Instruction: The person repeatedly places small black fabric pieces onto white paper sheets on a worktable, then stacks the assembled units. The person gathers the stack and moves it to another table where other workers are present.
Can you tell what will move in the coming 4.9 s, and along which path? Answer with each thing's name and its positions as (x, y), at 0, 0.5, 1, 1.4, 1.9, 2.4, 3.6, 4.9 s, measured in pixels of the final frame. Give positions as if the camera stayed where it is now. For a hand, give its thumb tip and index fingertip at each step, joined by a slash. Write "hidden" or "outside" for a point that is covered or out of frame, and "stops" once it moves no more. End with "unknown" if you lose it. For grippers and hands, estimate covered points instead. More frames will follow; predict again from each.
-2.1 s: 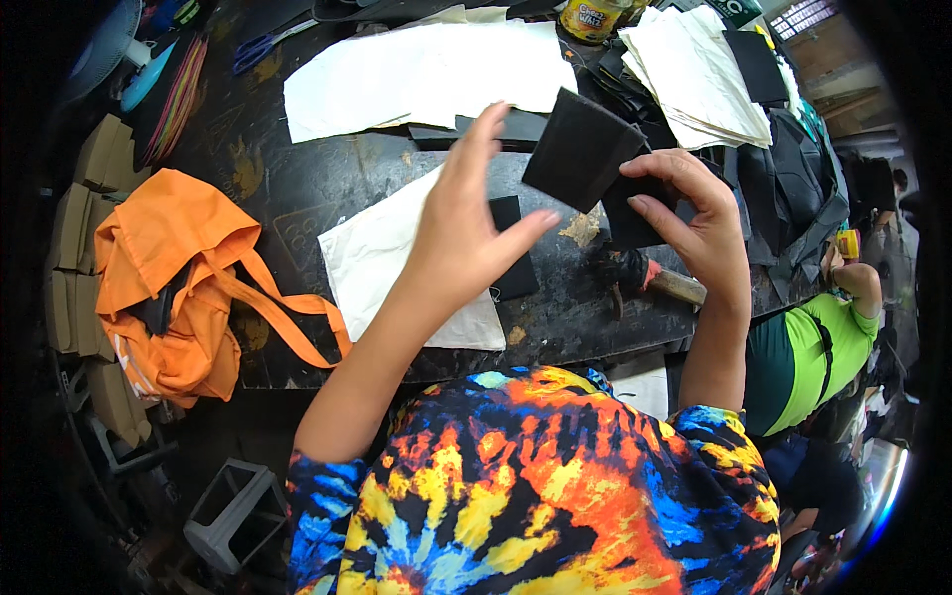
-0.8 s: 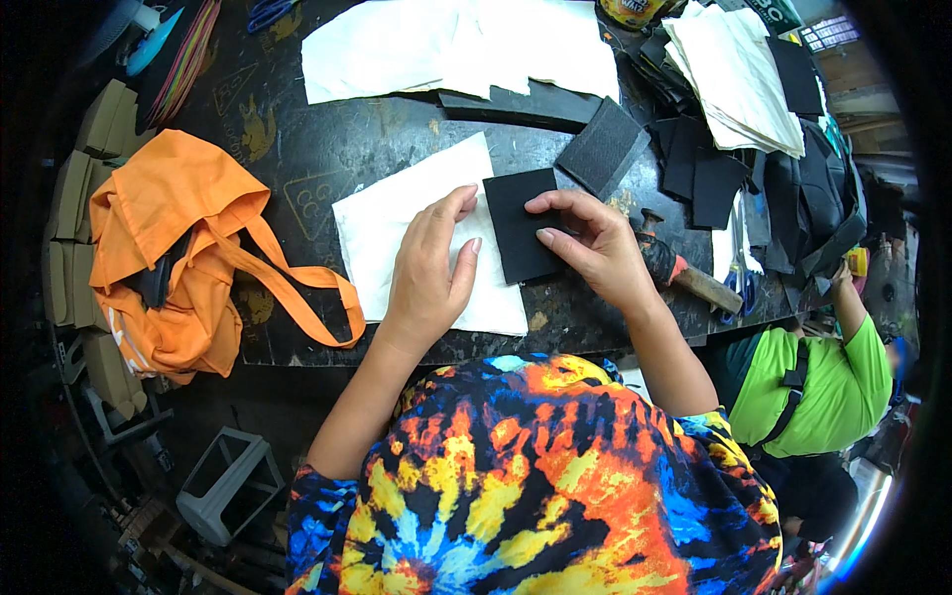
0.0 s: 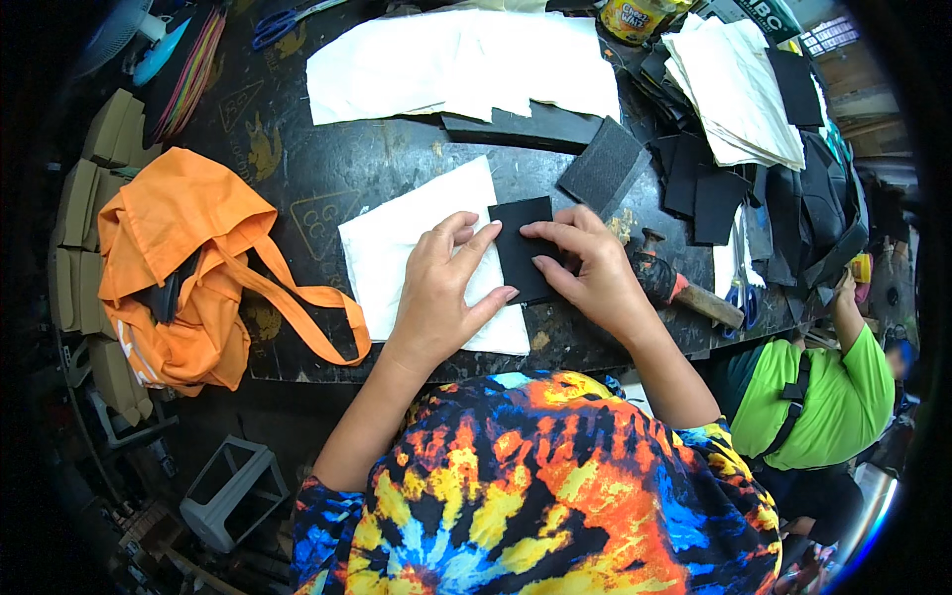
black fabric square: (601, 165) (601, 165) (601, 165) (601, 165) (601, 165) (601, 165) (578, 203) (529, 246)
white sheet: (373, 71) (373, 71) (372, 66) (356, 149) (442, 261) (446, 266) (437, 267) (437, 267)
left hand: (510, 295)/(493, 226) (406, 159)/(391, 113) (317, 73)/(302, 70) (259, 184)/(232, 133) (391, 286)/(365, 243) (405, 268)/(381, 212) (485, 288)/(475, 178) (508, 291)/(475, 166)
right hand: (545, 260)/(534, 228) (506, 292)/(497, 229) (477, 137)/(470, 88) (498, 121)/(490, 68) (525, 259)/(519, 229) (512, 274)/(507, 238) (608, 236)/(601, 203) (553, 268)/(534, 242)

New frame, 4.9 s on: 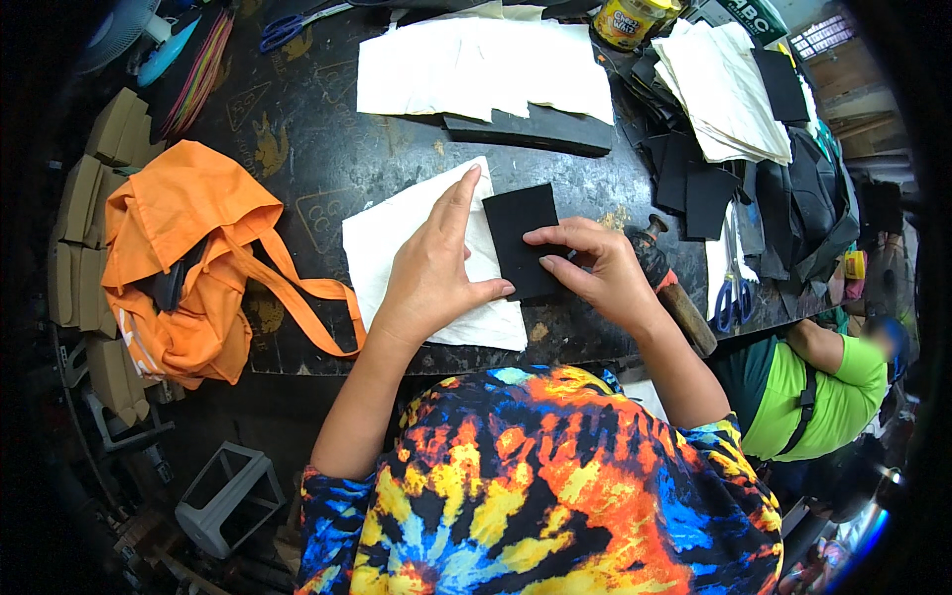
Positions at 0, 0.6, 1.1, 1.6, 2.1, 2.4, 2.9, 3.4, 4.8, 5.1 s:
black fabric square: hidden hidden hidden hidden hidden hidden (710, 203) (710, 203) (705, 200) (657, 191)
white sheet: (416, 70) (416, 70) (416, 70) (378, 69) (442, 256) (439, 263) stops
left hand: (505, 289)/(473, 166) (505, 291)/(495, 231) (369, 73)/(335, 57) (323, 65)/(316, 47) (387, 259)/(361, 214) (385, 275)/(352, 218) (491, 262)/(496, 208) (497, 291)/(483, 204) (504, 290)/(468, 194) (507, 296)/(480, 190)
right hand: (548, 265)/(530, 240) (512, 262)/(497, 213) (527, 123)/(515, 86) (512, 107)/(501, 78) (514, 288)/(512, 200) (510, 295)/(499, 243) (502, 299)/(493, 249) (707, 197)/(728, 187) (705, 189)/(718, 182) (668, 186)/(687, 130)

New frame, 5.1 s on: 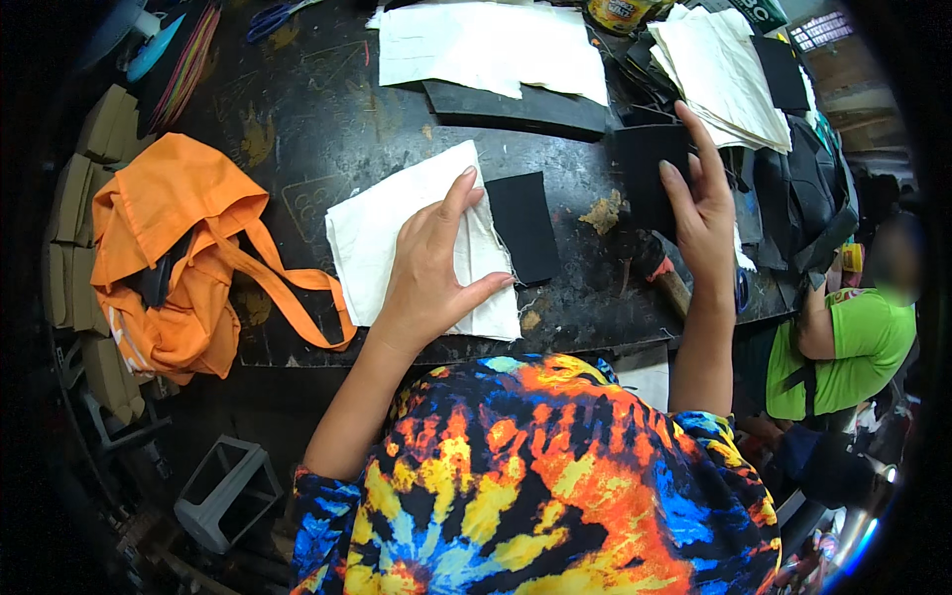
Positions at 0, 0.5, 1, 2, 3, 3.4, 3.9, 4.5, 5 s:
black fabric square: (653, 176) (688, 184) (721, 199) (518, 235) stops
wooden-handled hammer: (660, 269) (660, 269) (660, 269) (660, 269) (660, 269) (660, 269) (661, 274) (557, 204) (585, 272)
left hand: (499, 281)/(469, 173) (490, 279)/(454, 182) (494, 285)/(464, 183) (499, 278)/(455, 182) (505, 287)/(469, 193) (500, 286)/(485, 221) (444, 235)/(431, 179) (432, 228)/(422, 174) (431, 227)/(421, 173)
right hand: (665, 170)/(685, 113) (690, 184)/(708, 155) (720, 198)/(688, 180) (534, 262)/(513, 208) (513, 217)/(520, 191) (514, 222)/(493, 199) (656, 290)/(672, 266) (545, 237)/(560, 204) (567, 293)/(579, 264)

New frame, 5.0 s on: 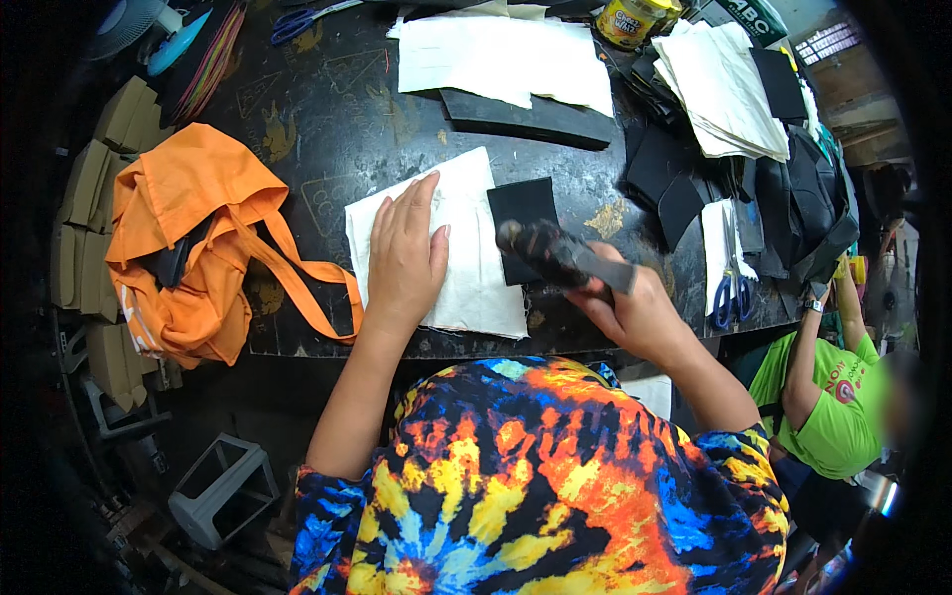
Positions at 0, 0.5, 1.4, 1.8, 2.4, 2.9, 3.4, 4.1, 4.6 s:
black fabric square: (524, 223) (524, 223) (487, 177) (425, 137) (350, 95) stops
black fabric square: hidden hidden hidden hidden hidden hidden (673, 216) (662, 207) (635, 193)
white sheet: (439, 250) (439, 250) (402, 220) (318, 163) stops
white sheet: hidden (465, 57) (465, 57) (465, 57) (488, 50) (474, 235) (440, 245) stops
wooden-handled hammer: (588, 271) (620, 281) (657, 266) stops
left hand: (440, 229)/(433, 176) (429, 223)/(413, 159) (366, 196)/(355, 156) (390, 105)/(391, 59) (472, 45)/(470, 42) (502, 243)/(513, 211) (484, 265)/(483, 189) (624, 189)/(656, 167) (599, 194)/(599, 153)
right hand: (570, 295)/(583, 267) (610, 303)/(623, 273) (508, 227)/(507, 141) (557, 124)/(552, 93) (546, 144)/(545, 99) (620, 154)/(620, 121) (678, 209)/(698, 189) (670, 200)/(685, 196) (650, 192)/(660, 172)

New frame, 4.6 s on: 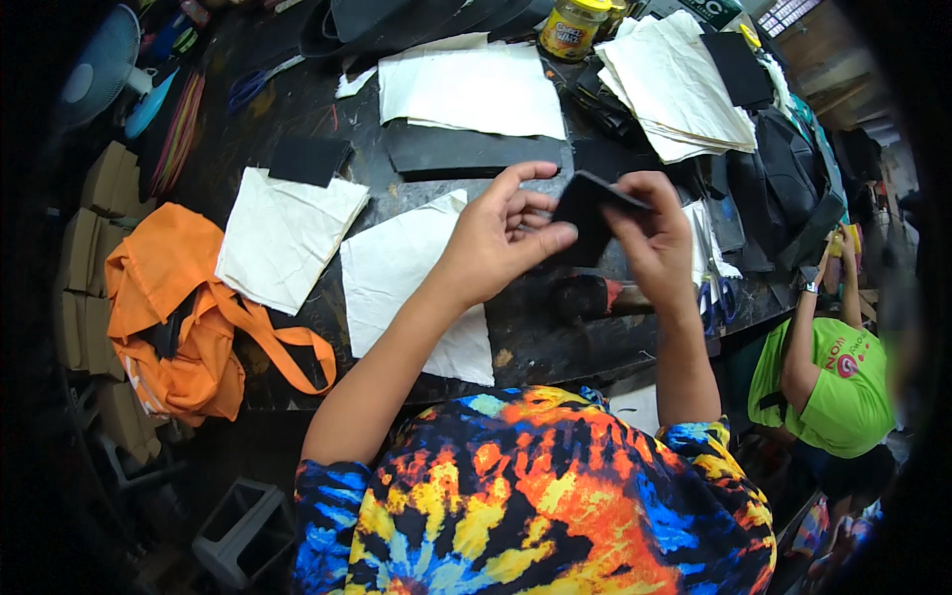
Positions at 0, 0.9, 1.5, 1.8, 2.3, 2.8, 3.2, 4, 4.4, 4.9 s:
black fabric square: (593, 219) (509, 266) (502, 282) stops
white sheet: hidden hidden hidden hidden (460, 97) (460, 97) (460, 97) (405, 128) (461, 271) (414, 291)
left hand: (558, 225)/(555, 183) (460, 307)/(454, 257) (459, 312)/(453, 264) (472, 323)/(453, 265) (481, 329)/(455, 264) (480, 337)/(463, 267) (414, 158)/(399, 133) (360, 121)/(391, 72) (392, 317)/(390, 242) (374, 325)/(368, 279)
right hand: (610, 213)/(617, 192) (516, 285)/(509, 239) (507, 302)/(502, 273) (505, 303)/(499, 272) (508, 264)/(486, 247) (496, 282)/(477, 255) (515, 143)/(508, 117) (513, 162)/(508, 121) (528, 222)/(521, 191) (487, 294)/(477, 249)

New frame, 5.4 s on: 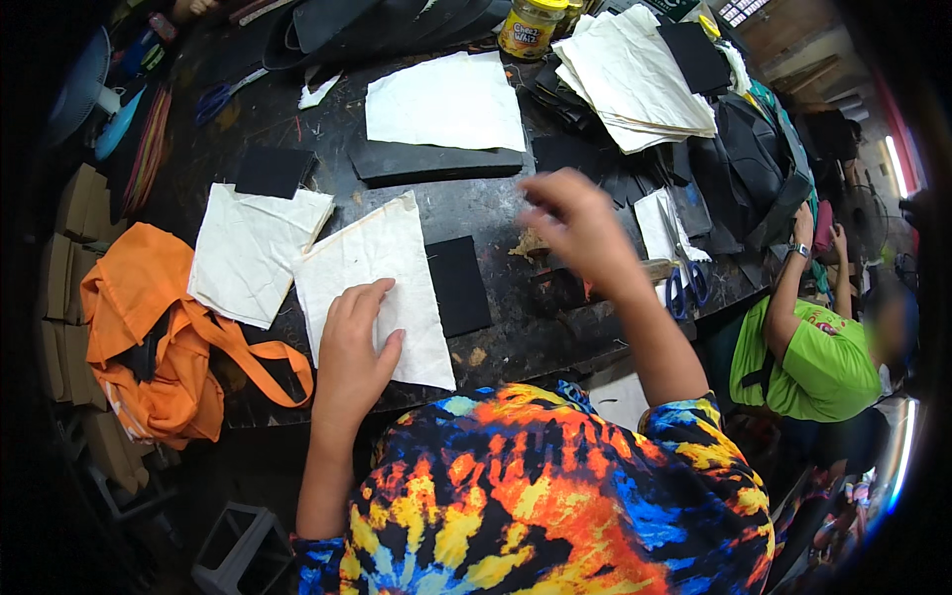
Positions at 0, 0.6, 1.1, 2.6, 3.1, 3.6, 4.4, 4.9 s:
black fabric square: (570, 161) (564, 176) (590, 166) (457, 284) stops
white sheet: (445, 103) (445, 103) (445, 103) (445, 103) (445, 103) (446, 104) (393, 278) (369, 302)
left hand: (394, 333)/(390, 282) (395, 335)/(389, 283) (399, 328)/(391, 283) (434, 327)/(411, 291) (435, 332)/(426, 283) (391, 96)/(362, 72) (318, 311)/(291, 208) (329, 315)/(314, 270)
right hand: (521, 224)/(522, 190) (570, 179)/(587, 157) (597, 164)/(595, 137) (460, 260)/(451, 235) (452, 273)/(436, 250) (501, 150)/(490, 117) (488, 181)/(483, 148) (469, 275)/(456, 247)

